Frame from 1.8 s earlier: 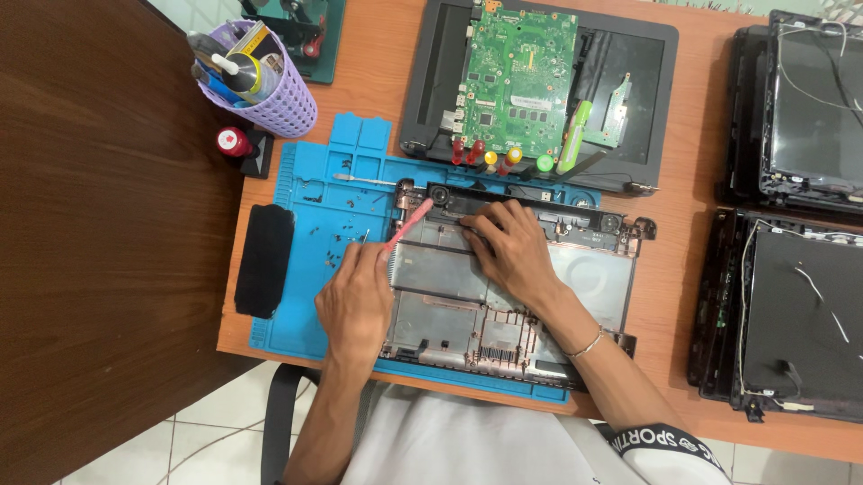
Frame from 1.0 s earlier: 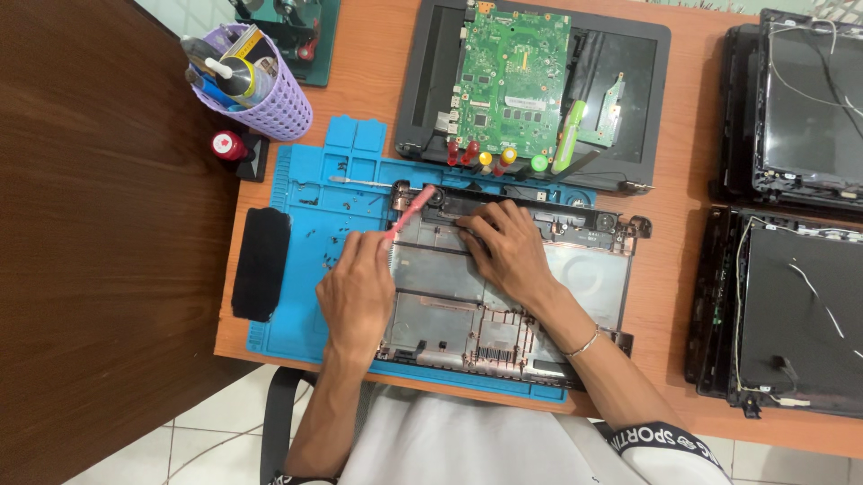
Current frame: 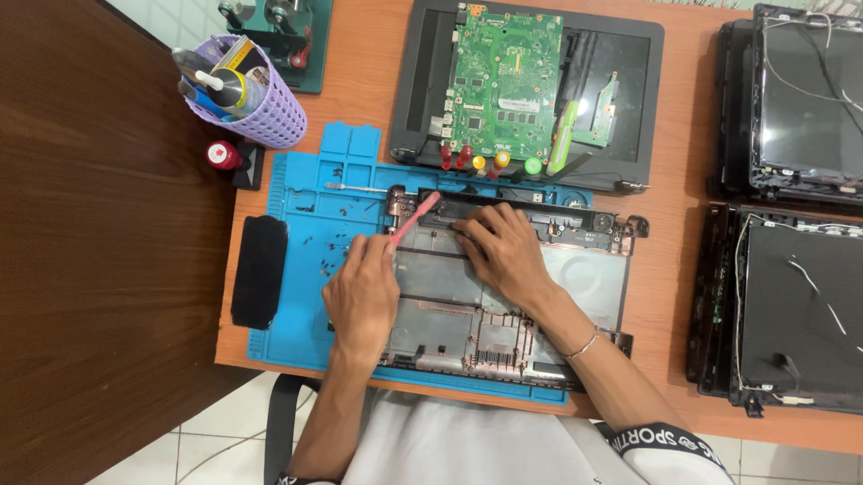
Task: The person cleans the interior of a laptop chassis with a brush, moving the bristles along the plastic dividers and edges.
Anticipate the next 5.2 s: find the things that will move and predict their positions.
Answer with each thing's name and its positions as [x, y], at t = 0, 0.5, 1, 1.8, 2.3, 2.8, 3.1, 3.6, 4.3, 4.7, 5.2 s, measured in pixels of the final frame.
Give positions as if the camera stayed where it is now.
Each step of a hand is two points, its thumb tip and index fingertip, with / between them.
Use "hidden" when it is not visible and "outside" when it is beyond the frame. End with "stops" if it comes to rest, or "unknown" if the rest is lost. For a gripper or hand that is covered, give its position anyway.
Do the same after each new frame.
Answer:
pink toothbrush: [410, 221] [411, 215] [410, 229] [420, 228] [431, 217] [415, 219] [402, 232] [396, 248] [395, 248] [393, 253] [406, 253]
left hand: [391, 246]/[386, 248] [391, 241]/[386, 244] [387, 258]/[385, 251] [396, 257]/[400, 247] [406, 245]/[408, 238] [382, 259]/[386, 239] [377, 257]/[371, 257] [375, 274]/[369, 275] [375, 277]/[370, 279] [372, 282]/[370, 283] [386, 283]/[384, 277]

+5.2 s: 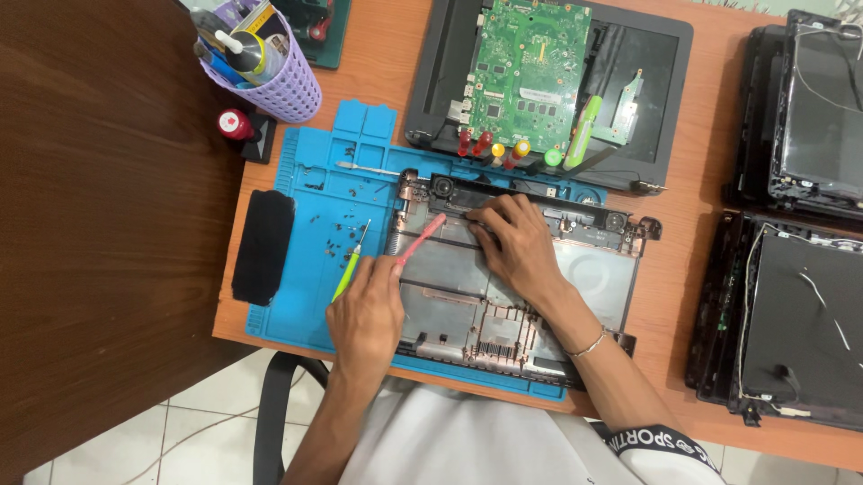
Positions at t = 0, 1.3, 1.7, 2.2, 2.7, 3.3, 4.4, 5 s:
pink toothbrush: [417, 241] [414, 250] [413, 248] [402, 238] [406, 240] [411, 238] [380, 243] [374, 229]
left hand: [395, 270]/[393, 263] [389, 272]/[385, 276] [381, 271]/[381, 274] [372, 270]/[371, 268] [378, 269]/[374, 266] [384, 270]/[382, 260] [346, 274]/[349, 263] [335, 270]/[344, 251]

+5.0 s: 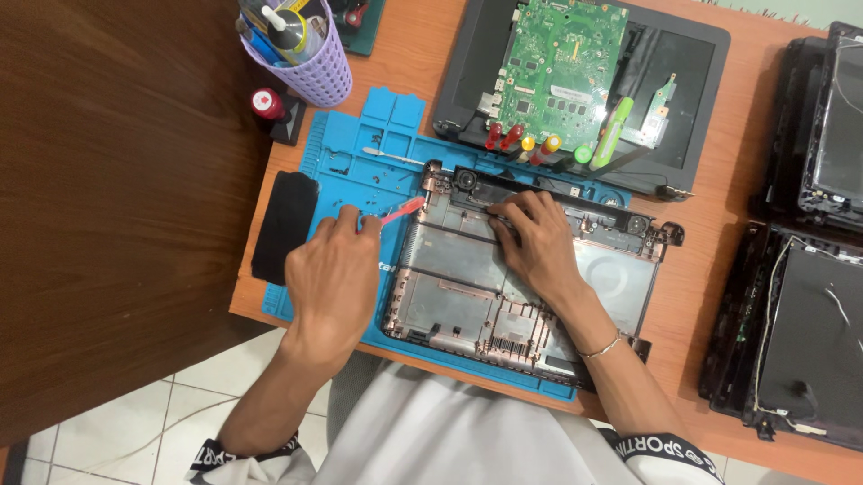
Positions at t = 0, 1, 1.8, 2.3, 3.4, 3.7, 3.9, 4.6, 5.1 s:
pink toothbrush: [395, 216] [399, 214] [396, 222] [407, 214] [402, 219] [398, 221] [398, 225] [402, 225] [413, 212]
left hand: [354, 253]/[364, 236] [361, 248]/[366, 231] [350, 266]/[362, 241] [367, 243]/[372, 232] [366, 250]/[372, 235] [359, 255]/[363, 243] [356, 265]/[364, 245] [362, 259]/[369, 239] [373, 249]/[379, 226]

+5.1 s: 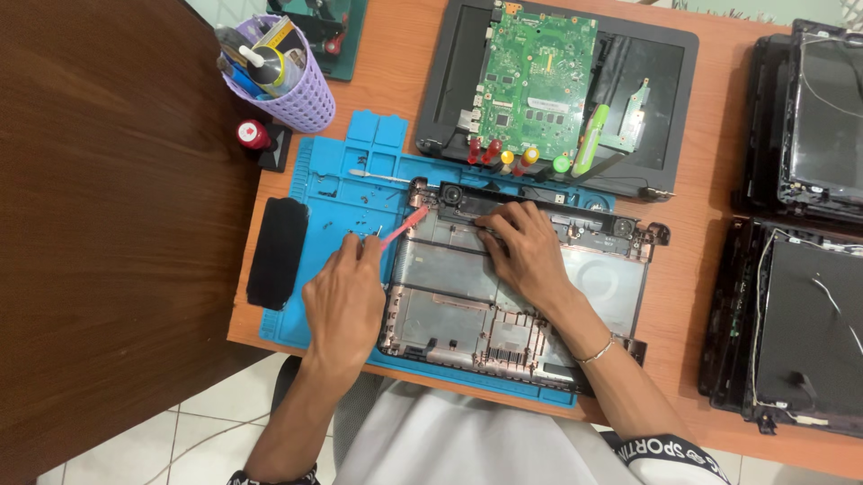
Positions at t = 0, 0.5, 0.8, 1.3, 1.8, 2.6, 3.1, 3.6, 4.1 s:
pink toothbrush: [401, 229] [400, 229] [388, 222] [401, 222] [400, 219] [401, 219] [395, 235] [399, 220] [405, 209]
left hand: [364, 269]/[368, 245] [364, 271]/[367, 248] [360, 260]/[357, 248] [370, 262]/[370, 244] [375, 265]/[374, 245] [376, 275]/[377, 252] [370, 288]/[368, 265] [379, 258]/[374, 252] [382, 242]/[380, 238]

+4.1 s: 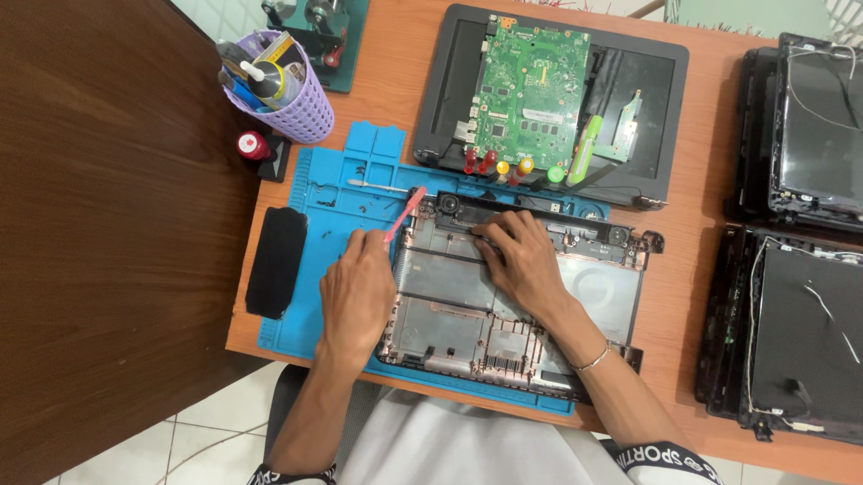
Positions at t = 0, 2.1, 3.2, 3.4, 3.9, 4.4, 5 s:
pink toothbrush: [402, 217] [393, 194] [392, 211] [399, 210] [400, 213] [396, 216] [399, 222]
left hand: [380, 250]/[378, 246] [343, 215]/[359, 201] [355, 237]/[360, 226] [362, 240]/[369, 222] [365, 243]/[368, 233] [370, 246]/[369, 236] [380, 255]/[377, 250]

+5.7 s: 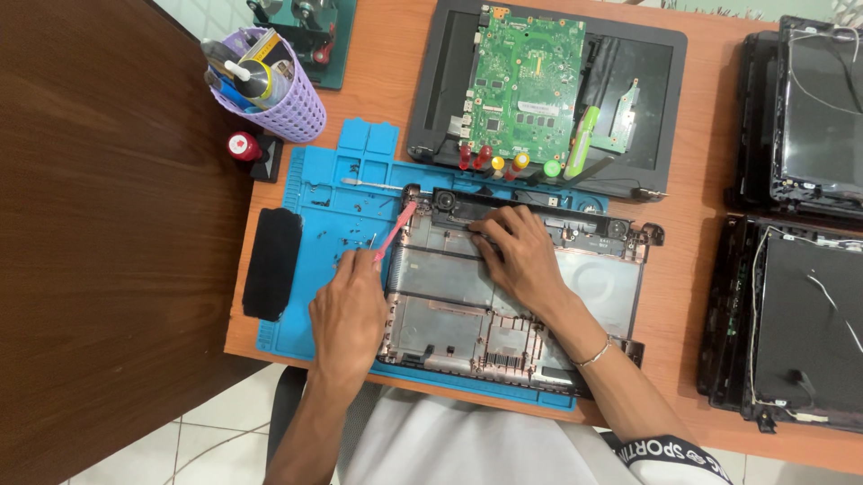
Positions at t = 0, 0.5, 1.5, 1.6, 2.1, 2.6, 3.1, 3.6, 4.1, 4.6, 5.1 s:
pink toothbrush: [394, 232] [390, 229] [395, 220] [385, 213] [396, 216] [390, 194] [388, 186] [397, 187] [394, 183] [397, 197] [399, 217]
left hand: [377, 266]/[371, 265] [372, 261]/[368, 258] [377, 252]/[373, 247] [375, 251]/[370, 246] [376, 246]/[373, 241] [345, 210]/[362, 196] [340, 191]/[356, 181] [343, 212]/[363, 191] [344, 201]/[362, 188] [362, 218]/[363, 212] [371, 240]/[367, 238]

